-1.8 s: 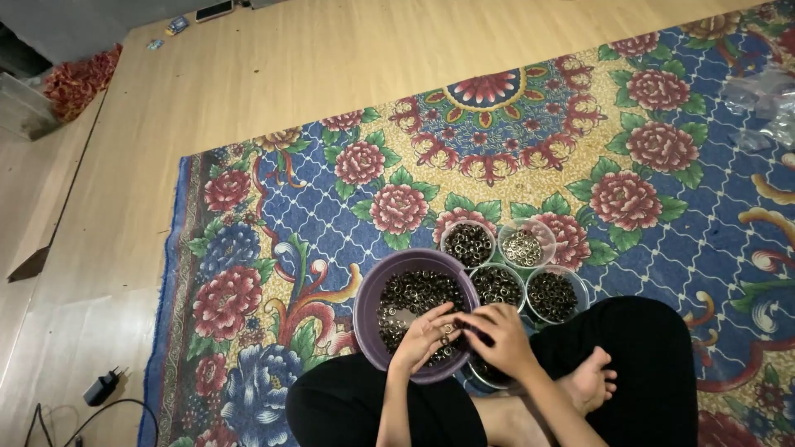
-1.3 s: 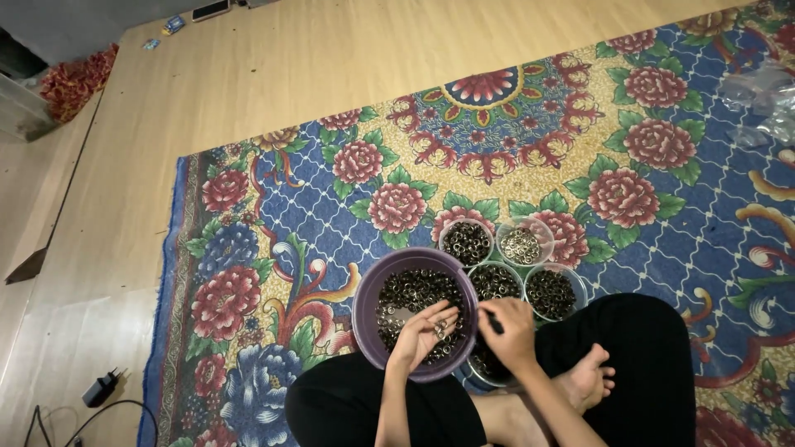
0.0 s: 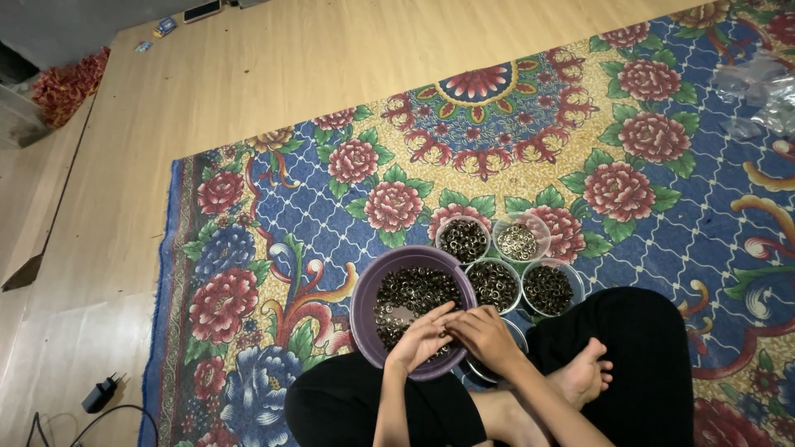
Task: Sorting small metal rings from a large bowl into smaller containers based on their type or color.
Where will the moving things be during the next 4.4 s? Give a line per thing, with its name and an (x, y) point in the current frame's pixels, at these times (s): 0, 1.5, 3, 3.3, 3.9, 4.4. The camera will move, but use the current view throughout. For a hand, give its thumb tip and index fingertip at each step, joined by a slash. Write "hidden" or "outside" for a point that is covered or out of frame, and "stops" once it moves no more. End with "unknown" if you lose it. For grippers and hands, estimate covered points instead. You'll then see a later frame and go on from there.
left hand: (444, 331)/(455, 304) (422, 321)/(417, 314) (453, 325)/(447, 309) (445, 313)/(451, 307) (432, 324)/(426, 319) (447, 317)/(446, 312)
right hand: (452, 333)/(448, 322) (494, 324)/(496, 331) (451, 331)/(454, 328) (454, 327)/(455, 325) (491, 292)/(487, 282) (453, 323)/(451, 308)

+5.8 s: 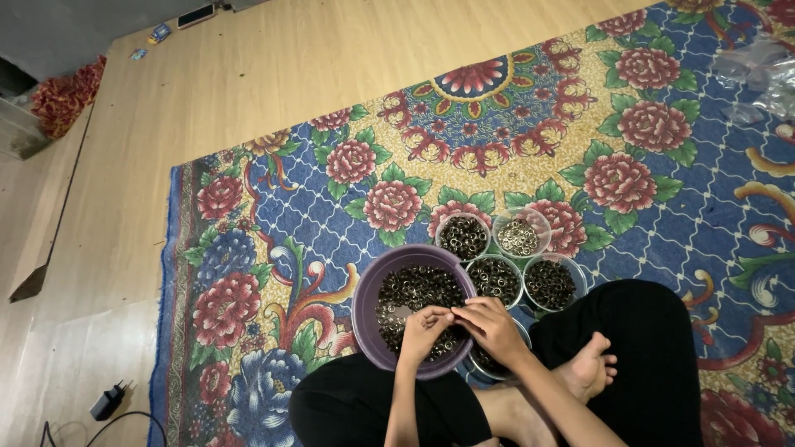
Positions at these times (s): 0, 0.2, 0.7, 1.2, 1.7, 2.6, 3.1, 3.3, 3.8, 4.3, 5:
left hand: (456, 316)/(453, 309) (460, 322)/(454, 308) (457, 316)/(455, 306) (460, 320)/(458, 311) (451, 315)/(451, 307) (465, 317)/(467, 319) (421, 313)/(417, 306) (424, 325)/(420, 315) (441, 310)/(443, 302) (455, 316)/(457, 312) (456, 316)/(460, 313)
right hand: (457, 320)/(454, 311) (460, 320)/(454, 312) (460, 316)/(456, 310) (460, 322)/(455, 313) (498, 283)/(494, 278) (479, 315)/(475, 294) (509, 269)/(506, 272) (540, 266)/(549, 254) (459, 322)/(459, 293) (464, 317)/(456, 303) (463, 318)/(459, 308)

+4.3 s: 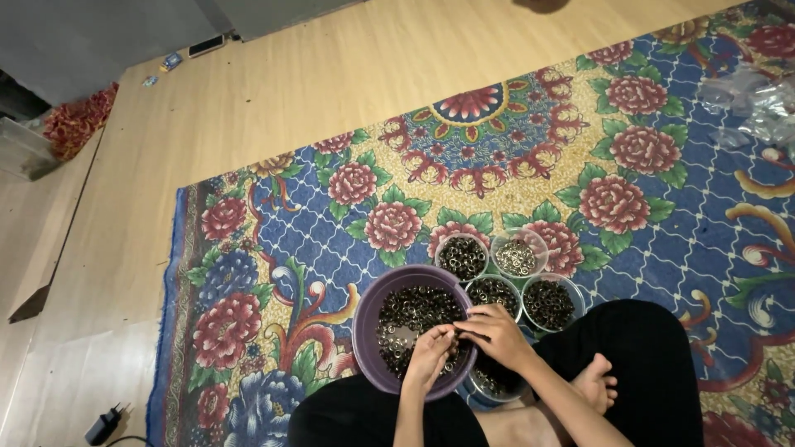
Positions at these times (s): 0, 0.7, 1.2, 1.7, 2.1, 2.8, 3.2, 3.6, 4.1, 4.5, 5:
left hand: (455, 334)/(457, 330) (456, 334)/(460, 331) (456, 336)/(460, 326) (455, 331)/(461, 325) (457, 331)/(461, 330) (456, 331)/(458, 323) (450, 328)/(451, 316) (455, 334)/(454, 320) (437, 323)/(444, 311) (455, 336)/(447, 313) (440, 325)/(442, 309)
right hand: (464, 336)/(456, 322) (463, 337)/(459, 327) (462, 339)/(456, 327) (464, 330)/(466, 323) (462, 333)/(461, 329) (482, 312)/(478, 304) (553, 299)/(548, 315) (464, 339)/(460, 316) (468, 333)/(470, 330) (461, 341)/(461, 331) (496, 325)/(493, 334)

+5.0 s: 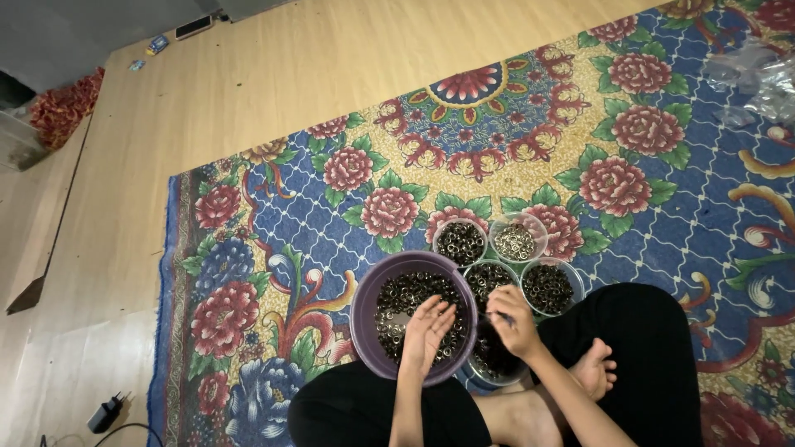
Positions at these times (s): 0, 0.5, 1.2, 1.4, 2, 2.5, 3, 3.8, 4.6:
small metal ring: hidden hidden (450, 319) (454, 317) (454, 313) (468, 301) (517, 270) hidden hidden
small metal ring: hidden hidden hidden hidden hidden hidden hidden (442, 316) (463, 302)
left hand: (437, 311)/(439, 296) (454, 334)/(447, 325) (452, 319)/(454, 317) (450, 316)/(452, 313) (455, 318)/(453, 309) (451, 321)/(445, 314) (443, 328)/(446, 327) (447, 316)/(449, 314) (461, 319)/(457, 308)
right hand: (493, 310)/(491, 319) (489, 312)/(485, 327) (458, 329)/(454, 313) (464, 321)/(460, 313) (464, 320)/(458, 310) (473, 310)/(468, 301) (517, 276)/(519, 270) (458, 317)/(457, 300) (466, 308)/(466, 301)

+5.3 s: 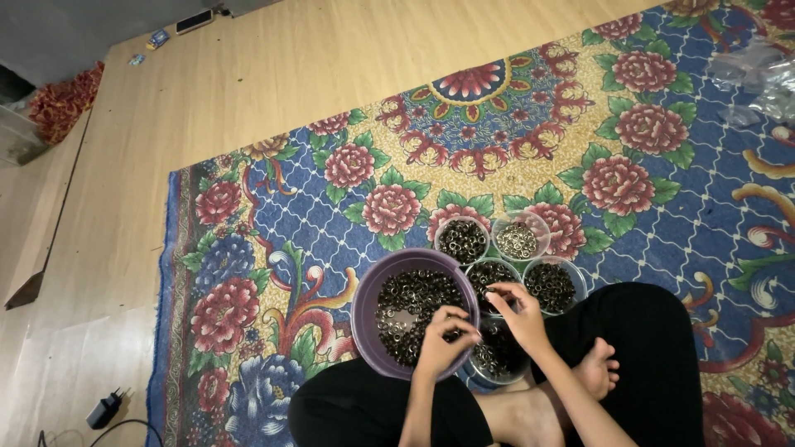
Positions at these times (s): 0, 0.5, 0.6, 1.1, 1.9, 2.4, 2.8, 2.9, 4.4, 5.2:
left hand: (480, 337)/(475, 334) (449, 323)/(445, 314) (450, 327)/(445, 314) (443, 321)/(448, 319) (457, 318)/(460, 310) (451, 320)/(456, 302) (459, 330)/(452, 293) (463, 329)/(455, 294) (455, 327)/(446, 316) (451, 311)/(455, 302)
right hand: (491, 297)/(488, 289) (497, 299)/(491, 292) (500, 303)/(491, 303) (495, 300)/(485, 313) (470, 311)/(463, 297) (464, 326)/(457, 310) (463, 327)/(459, 319) (463, 326)/(461, 318) (493, 293)/(496, 284) (466, 321)/(462, 307)

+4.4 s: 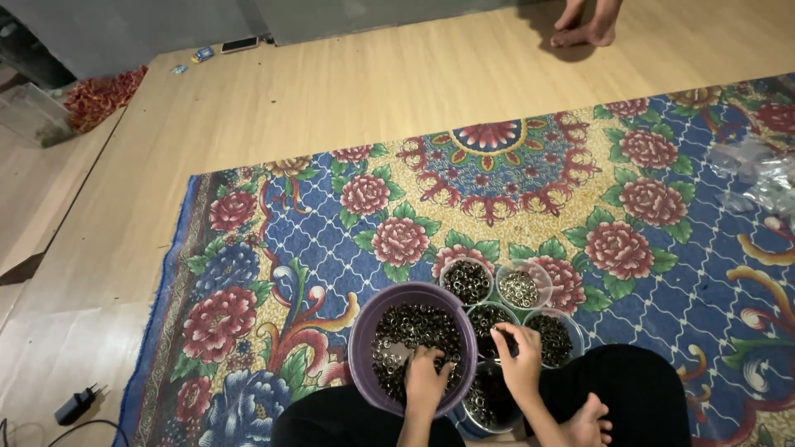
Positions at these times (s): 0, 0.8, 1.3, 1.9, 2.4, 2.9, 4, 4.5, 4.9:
small metal ring: hidden hidden hidden hidden hidden hidden (446, 346) (450, 352) (460, 354)
left hand: (451, 367)/(443, 354) (450, 349)/(455, 341) (442, 366)/(444, 360) (455, 356)/(459, 358) (454, 368)/(451, 358) (454, 356)/(452, 351) (444, 346)/(448, 349) (448, 349)/(454, 352) (459, 356)/(462, 360)
right hand: (493, 336)/(497, 328) (464, 362)/(461, 346) (485, 339)/(488, 321) (466, 358)/(461, 343) (502, 332)/(506, 328) (465, 356)/(461, 341) (529, 346)/(517, 336) (508, 334)/(517, 325) (468, 361)/(465, 350)

